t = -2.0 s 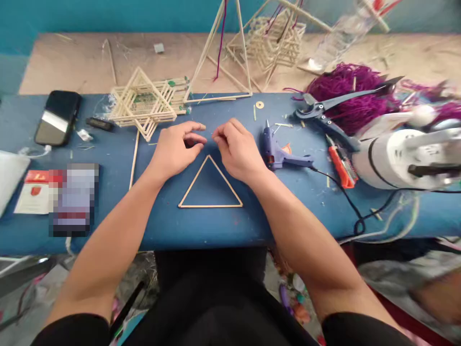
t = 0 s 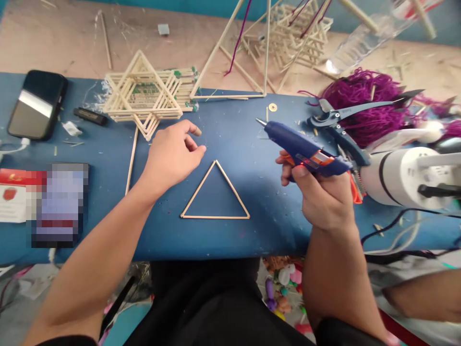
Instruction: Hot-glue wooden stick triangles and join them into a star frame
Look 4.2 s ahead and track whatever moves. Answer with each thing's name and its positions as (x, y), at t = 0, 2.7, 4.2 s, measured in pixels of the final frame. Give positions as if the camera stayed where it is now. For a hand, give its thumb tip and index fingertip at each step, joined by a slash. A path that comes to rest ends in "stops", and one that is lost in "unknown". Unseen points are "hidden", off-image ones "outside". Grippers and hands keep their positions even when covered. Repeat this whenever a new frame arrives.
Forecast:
blue hot glue gun: (303, 149) hidden (294, 142)
left hand: (208, 150)/(200, 139) (206, 149)/(195, 124) (197, 146)/(196, 124)

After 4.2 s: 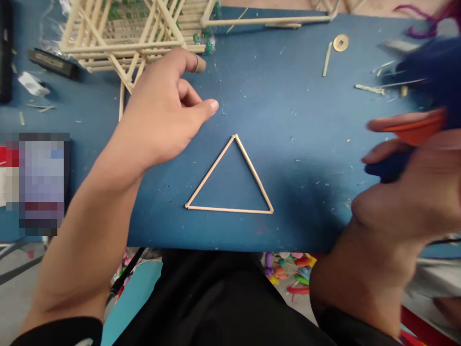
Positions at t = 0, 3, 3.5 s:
blue hot glue gun: (432, 91) (260, 227) (256, 231)
left hand: (207, 112)/(207, 74) (172, 234)/(184, 228) (171, 235)/(187, 227)
right hand: outside/(389, 133) (244, 245)/(250, 227) (241, 246)/(242, 231)

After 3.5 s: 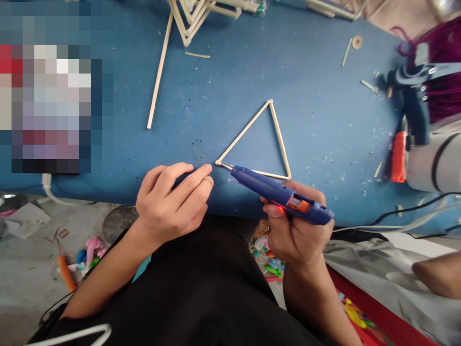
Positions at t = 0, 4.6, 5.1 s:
blue hot glue gun: (279, 191) (399, 114) (399, 114)
right hand: (261, 207)/(264, 192) (168, 280)/(177, 295) (324, 246)/(308, 237)

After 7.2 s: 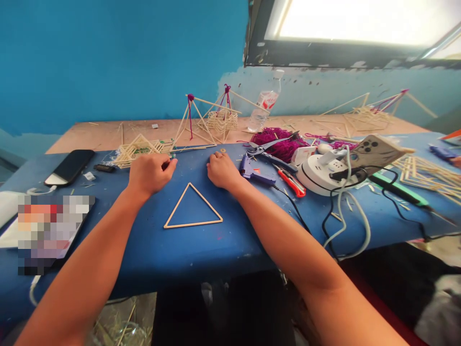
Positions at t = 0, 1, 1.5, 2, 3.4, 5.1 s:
left hand: (174, 161)/(168, 171) (165, 156)/(161, 167) (170, 159)/(161, 171) (186, 176)/(176, 182) (158, 153)/(156, 165) (158, 153)/(155, 163)
right hand: (209, 163)/(210, 164) (222, 161)/(219, 160) (287, 111)/(294, 120) unknown

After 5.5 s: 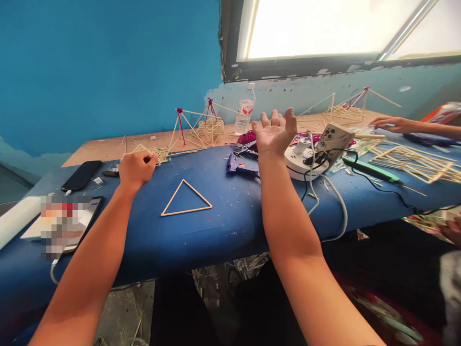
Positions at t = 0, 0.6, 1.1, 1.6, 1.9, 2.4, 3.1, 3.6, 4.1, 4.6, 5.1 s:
left hand: (155, 155)/(153, 164) (157, 157)/(155, 164) (175, 177)/(168, 184) (182, 185)/(173, 189) (181, 185)/(174, 189) (183, 186)/(175, 188) (172, 162)/(168, 175) (183, 176)/(177, 185) (181, 185)/(177, 189) stops
right hand: (286, 105)/(276, 98) (252, 110)/(257, 95) (207, 140)/(209, 140) (190, 184)/(194, 186) (190, 184)/(193, 186) (190, 184)/(193, 186) (188, 186)/(192, 183) (187, 179)/(191, 180) stops

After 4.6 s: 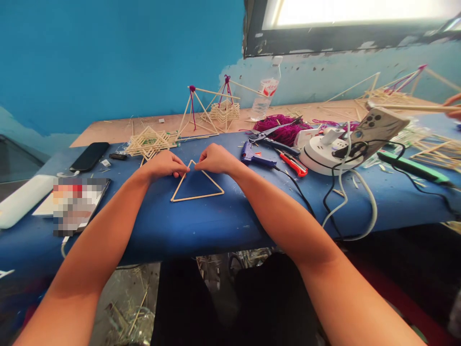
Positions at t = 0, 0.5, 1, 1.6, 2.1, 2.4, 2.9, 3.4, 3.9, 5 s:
right hand: (197, 168)/(200, 168) (196, 168)/(201, 169) (197, 167)/(201, 168) (192, 189)/(195, 187) (203, 192)/(204, 173) (202, 194)/(202, 172) (204, 199)/(202, 174) (205, 199)/(202, 175) (205, 199)/(202, 175) (198, 198)/(201, 171)

